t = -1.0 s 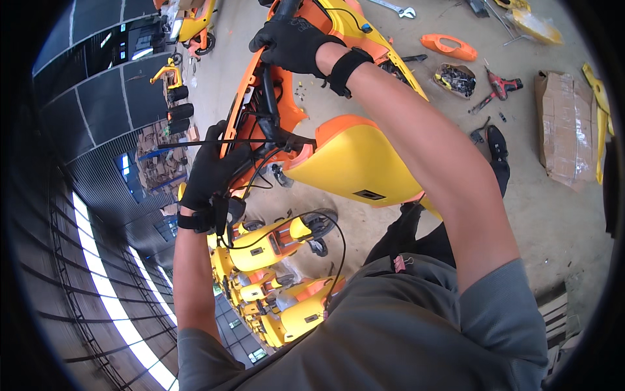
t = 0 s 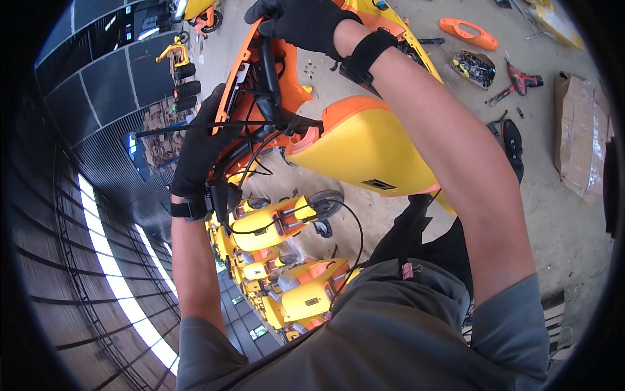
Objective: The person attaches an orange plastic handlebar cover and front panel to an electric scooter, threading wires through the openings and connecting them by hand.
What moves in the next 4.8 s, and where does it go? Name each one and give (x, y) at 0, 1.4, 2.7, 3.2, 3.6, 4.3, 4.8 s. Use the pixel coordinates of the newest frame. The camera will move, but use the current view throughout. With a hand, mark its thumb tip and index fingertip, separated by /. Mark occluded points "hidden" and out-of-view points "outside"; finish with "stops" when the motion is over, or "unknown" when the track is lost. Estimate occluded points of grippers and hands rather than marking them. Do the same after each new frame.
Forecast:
orange plastic handlebar cover: (244, 86) (228, 109) (234, 97) (234, 97) (238, 99) (259, 83) (248, 106)
left hand: (238, 130)/(227, 90) (232, 121)/(222, 94) (232, 127)/(225, 96) (234, 134)/(224, 94) (235, 135)/(227, 97) (269, 116)/(258, 87) (239, 124)/(250, 100)
right hand: (262, 26)/(254, 15) (334, 94)/(339, 88) (334, 101)/(339, 95) (337, 99)/(343, 96) (344, 98)/(349, 97) (325, 74)/(324, 78) (339, 79)/(333, 78)

